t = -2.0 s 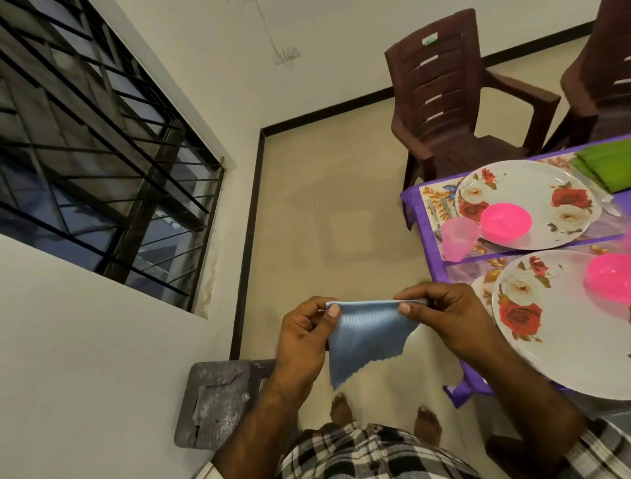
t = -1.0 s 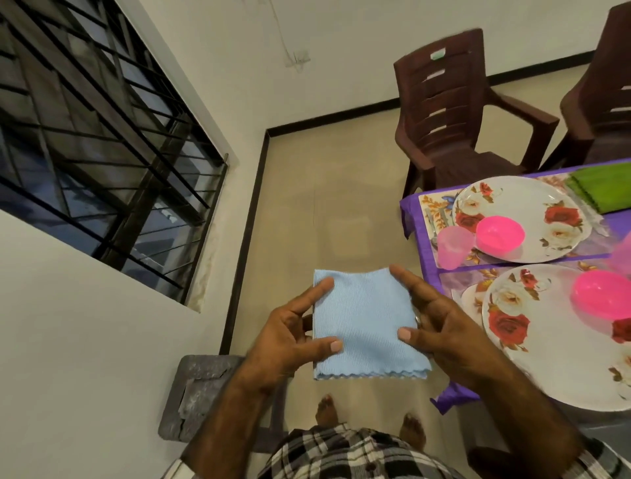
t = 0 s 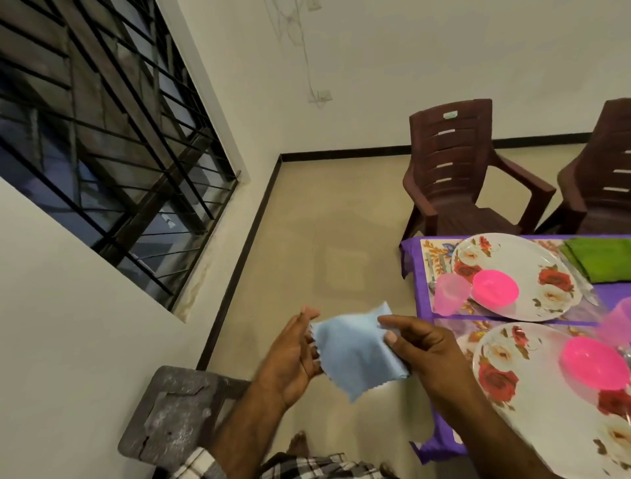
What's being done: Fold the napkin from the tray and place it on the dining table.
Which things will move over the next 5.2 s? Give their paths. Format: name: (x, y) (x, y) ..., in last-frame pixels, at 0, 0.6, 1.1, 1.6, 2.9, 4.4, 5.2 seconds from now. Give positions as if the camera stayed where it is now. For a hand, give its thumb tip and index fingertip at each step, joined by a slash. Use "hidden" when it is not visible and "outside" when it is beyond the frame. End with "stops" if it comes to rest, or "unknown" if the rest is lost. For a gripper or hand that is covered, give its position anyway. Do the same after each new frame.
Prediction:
light blue napkin: (357, 351) (364, 346) (367, 344) (378, 316) (355, 338) outside hidden
left hand: (320, 309)/(326, 315) (342, 344)/(340, 311) (342, 352)/(347, 324) (340, 349)/(346, 294) (339, 306)/(332, 298) outside unknown
right hand: (390, 333)/(382, 321) (392, 346)/(389, 313) (393, 343)/(387, 327) (413, 313)/(424, 271) (381, 332)/(382, 317) outside unknown

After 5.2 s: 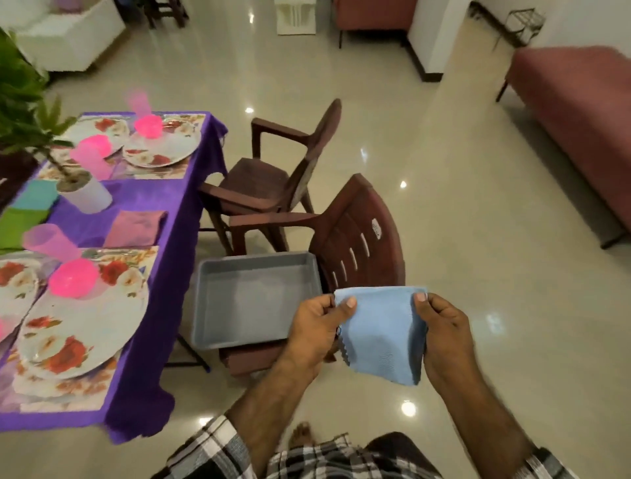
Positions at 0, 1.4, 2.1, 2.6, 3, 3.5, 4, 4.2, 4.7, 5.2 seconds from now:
light blue napkin: (382, 331) (469, 89) (406, 37) (332, 19) (276, 15) (222, 35) (189, 73) (180, 99) (151, 169) (150, 194)
left hand: (357, 296)/(352, 309) (456, 75)/(454, 87) (393, 40)/(398, 28) (325, 22)/(310, 31) (261, 16)/(257, 22) (223, 41)/(219, 41) (195, 77)/(192, 81) (192, 99)/(191, 108) (164, 161)/(160, 176) (165, 188)/(160, 204)
right hand: (416, 296)/(405, 298) (486, 77)/(477, 91) (413, 29)/(409, 32) outside/(331, 10) (280, 4)/(275, 6) (222, 28)/(209, 30) (180, 68)/(174, 72) (171, 94)/(166, 100) (142, 165)/(133, 178) (142, 191)/(129, 203)

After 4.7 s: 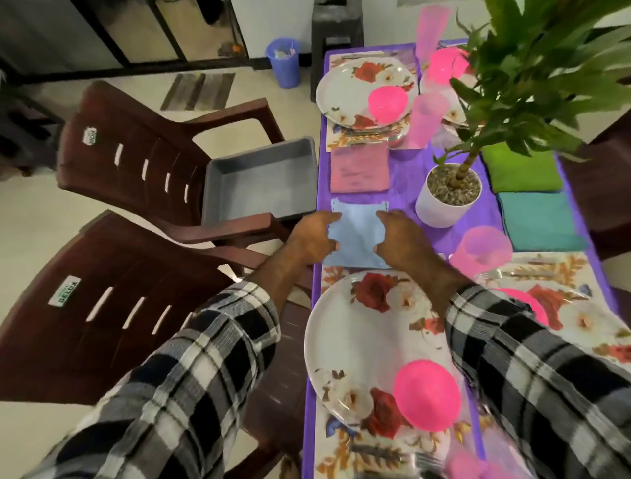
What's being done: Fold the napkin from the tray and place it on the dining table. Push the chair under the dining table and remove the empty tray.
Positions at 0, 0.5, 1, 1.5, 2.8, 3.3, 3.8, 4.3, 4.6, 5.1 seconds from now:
light blue napkin: (356, 234) (361, 220) stops
brown plastic armchair: (187, 306) (187, 306) (187, 306) (187, 306) (187, 306) (158, 338) (144, 345) (149, 324) (155, 319) (174, 325)
left hand: (338, 248)/(335, 217) (344, 232)/(340, 202) (312, 249)/(296, 231) (153, 412)/(144, 388) (108, 299)/(132, 283) (82, 297)/(104, 288) (4, 298)/(77, 281) (7, 278)/(53, 276) (16, 284)/(42, 290) (34, 276)/(59, 284)
right hand: (379, 251)/(381, 221) (379, 232)/(384, 205) (375, 231)/(385, 198) (250, 377)/(267, 335) (127, 353)/(164, 343) (33, 354)/(61, 371) outside/(20, 358) outside/(16, 344) outside/(15, 354) outside/(30, 371)

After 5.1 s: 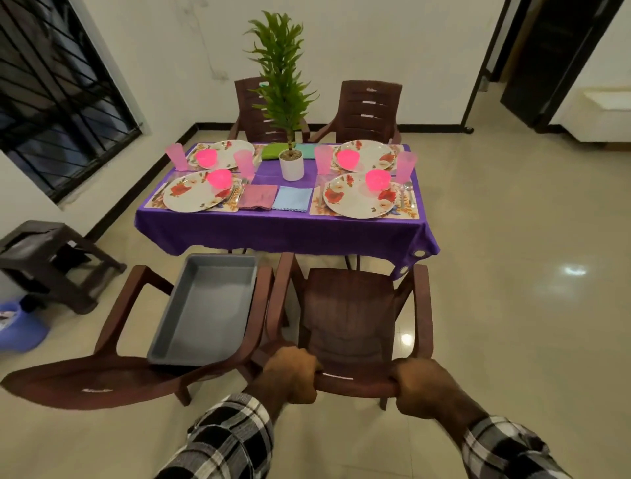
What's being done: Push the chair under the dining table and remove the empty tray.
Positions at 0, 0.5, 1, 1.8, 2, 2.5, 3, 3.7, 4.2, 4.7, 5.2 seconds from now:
brown plastic armchair: (345, 341) (349, 329) (349, 324) (349, 320) (349, 316) (350, 316) (351, 311) stops
brown plastic armchair: (158, 360) (158, 360) (158, 360) (158, 360) (158, 360) (158, 360) (158, 360) (167, 352) (177, 325) stops
left hand: (309, 386)/(315, 375) (322, 361)/(326, 351) (325, 348)/(330, 338) (325, 353)/(328, 332) (312, 354)/(311, 338) (303, 340)/(303, 335) (149, 396)/(144, 365) (62, 379)/(84, 374) (92, 338)/(109, 330) (105, 339)/(112, 331) (211, 331)/(217, 301)
right hand: (404, 398)/(396, 384) (403, 367)/(397, 355) (402, 351)/(396, 342) (404, 354)/(402, 346) (392, 355)/(390, 349) (387, 363)/(393, 349) (181, 389)/(203, 361) (121, 382)/(133, 376) (138, 336)/(149, 334) (133, 340)/(147, 332) (271, 336)/(290, 311)

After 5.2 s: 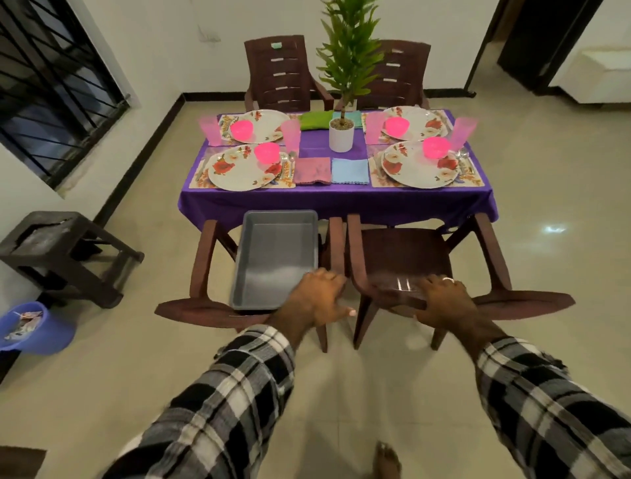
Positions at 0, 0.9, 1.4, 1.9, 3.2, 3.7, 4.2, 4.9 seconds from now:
brown plastic armchair: (414, 279) (422, 286) (429, 272) stops
left hand: (357, 312)/(345, 281) (411, 315)/(417, 314) (343, 306)/(320, 264) (155, 301)/(153, 274) (76, 161)/(84, 157) (131, 106)/(137, 106) (165, 75)/(169, 77) (219, 34)/(226, 39)
right hand: (413, 311)/(419, 286) (471, 322)/(463, 315) (370, 317)/(372, 284) (185, 303)/(207, 265) (95, 166)/(123, 160) (148, 116)/(170, 114) (177, 80)/(197, 83) (241, 27)/(250, 37)

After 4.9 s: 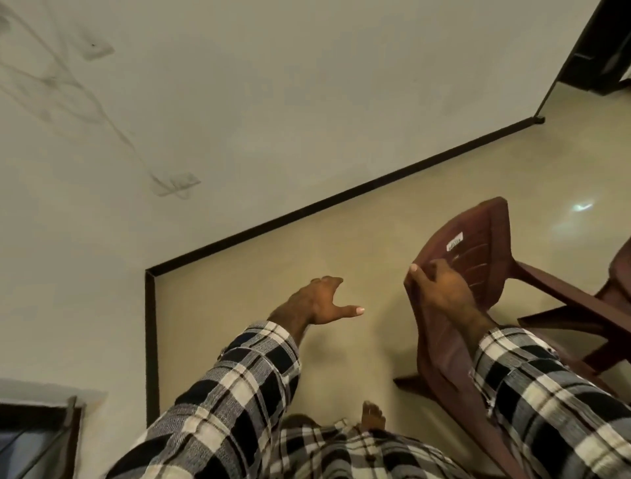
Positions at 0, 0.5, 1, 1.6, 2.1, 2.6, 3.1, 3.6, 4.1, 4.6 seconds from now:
brown plastic armchair: (473, 326) (477, 312) (504, 332) (486, 333) (487, 332) (513, 370) (536, 390) (527, 391) (534, 399) (538, 394)
left hand: (363, 310)/(338, 278) (367, 196)/(362, 182) (441, 174)/(451, 168) (471, 201)/(494, 219) (483, 222)/(487, 227) (534, 247)/(532, 257) (554, 261)/(562, 274) (553, 267)/(554, 284) (567, 274)/(564, 288) (549, 258)/(575, 281)
right hand: (411, 265)/(428, 269) (445, 199)/(459, 213) (496, 200)/(480, 225) (461, 239)/(451, 255) (432, 238)/(436, 254) (474, 265)/(475, 286) (496, 286)/(503, 305) (494, 284)/(502, 302) (501, 289)/(502, 307) (515, 258)/(514, 296)

